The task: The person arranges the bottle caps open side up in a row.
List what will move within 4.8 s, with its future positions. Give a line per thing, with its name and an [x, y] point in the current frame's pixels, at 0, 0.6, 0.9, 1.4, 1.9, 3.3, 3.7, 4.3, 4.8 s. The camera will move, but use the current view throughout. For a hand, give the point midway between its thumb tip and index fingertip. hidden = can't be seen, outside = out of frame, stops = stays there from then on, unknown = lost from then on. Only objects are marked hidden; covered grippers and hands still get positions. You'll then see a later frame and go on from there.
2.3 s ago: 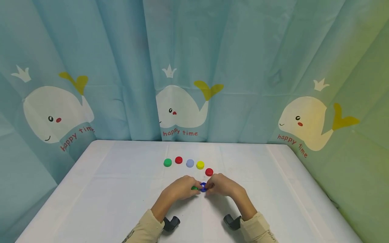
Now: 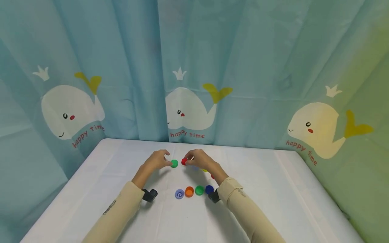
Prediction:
green bottle cap: [174, 163] [174, 163] [173, 163] [174, 162] [179, 165] [201, 165] [211, 172] [220, 185] [219, 190]
left hand: [170, 160] [170, 164] [170, 166] [171, 163] [177, 166] [200, 167] [210, 175] [217, 189] [216, 192]
right hand: [185, 162] [176, 164] [175, 166] [174, 165] [180, 168] [202, 170] [214, 177] [225, 191] [223, 195]

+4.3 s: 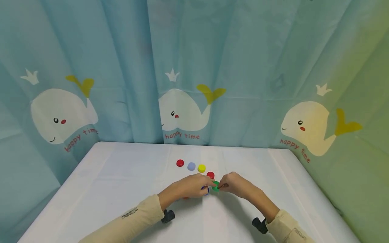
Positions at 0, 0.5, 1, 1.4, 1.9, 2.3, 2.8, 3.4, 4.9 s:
red bottle cap: [210, 175] [210, 175] [210, 175] [210, 175] [210, 175] [211, 175] [212, 175] [214, 166] [221, 169]
left hand: [212, 189] [211, 193] [211, 194] [211, 190] [206, 179] [208, 179] [208, 178] [211, 168] [218, 170]
right hand: [220, 191] [218, 195] [217, 195] [218, 190] [216, 175] [214, 177] [213, 177] [214, 169] [222, 172]

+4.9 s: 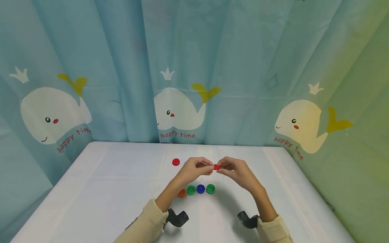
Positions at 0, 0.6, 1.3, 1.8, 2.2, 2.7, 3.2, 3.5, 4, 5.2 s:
red bottle cap: [216, 167] [216, 169] [220, 181] [220, 186] stops
left hand: [213, 168] [216, 173] [217, 184] [217, 192] [217, 194] [210, 181] [177, 166] [171, 162] [174, 162] [174, 159]
right hand: [217, 170] [219, 175] [223, 184] [222, 190] [221, 192] [221, 189] [208, 171] [196, 162] [182, 161] [176, 161]

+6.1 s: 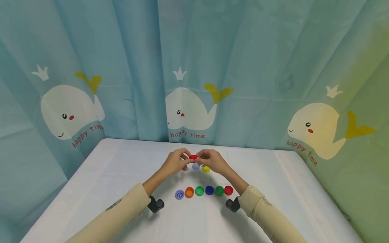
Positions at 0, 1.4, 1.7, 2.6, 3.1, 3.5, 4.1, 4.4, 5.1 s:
red bottle cap: [193, 158] [230, 171] [237, 177] [240, 189] stops
left hand: [192, 159] [227, 175] [234, 182] [235, 192] [235, 194] [233, 188] [199, 164] [194, 164] [195, 167]
right hand: [195, 160] [231, 177] [240, 184] [242, 194] [242, 194] [241, 189] [220, 168] [205, 164] [197, 167]

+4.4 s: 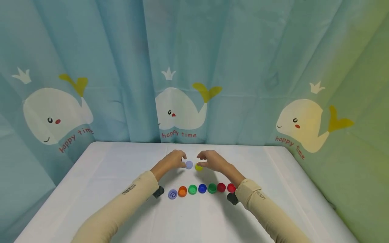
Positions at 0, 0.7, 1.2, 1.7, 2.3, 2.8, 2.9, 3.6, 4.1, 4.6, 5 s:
light blue bottle cap: [189, 165] [189, 164] [188, 163] [190, 162] [191, 160] [196, 161] [198, 163] [209, 168] [217, 169] [227, 171] [234, 178]
left hand: [186, 164] [187, 166] [187, 166] [188, 163] [190, 160] [195, 163] [197, 164] [208, 170] [214, 168] [224, 175] [231, 182]
right hand: [197, 163] [190, 166] [188, 166] [189, 164] [191, 162] [197, 164] [199, 165] [210, 171] [219, 172] [229, 176] [237, 183]

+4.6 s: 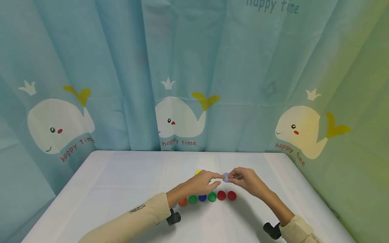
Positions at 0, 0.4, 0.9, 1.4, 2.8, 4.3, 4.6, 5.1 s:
light blue bottle cap: [226, 178] [234, 185] [240, 191] [240, 195] [239, 197] [239, 197] [239, 197] hidden
left hand: [223, 181] [231, 188] [237, 192] [237, 198] [196, 174] [199, 167] [199, 167] [199, 177]
right hand: [229, 182] [236, 190] [243, 195] [243, 200] [215, 177] [200, 170] [200, 169] [202, 179]

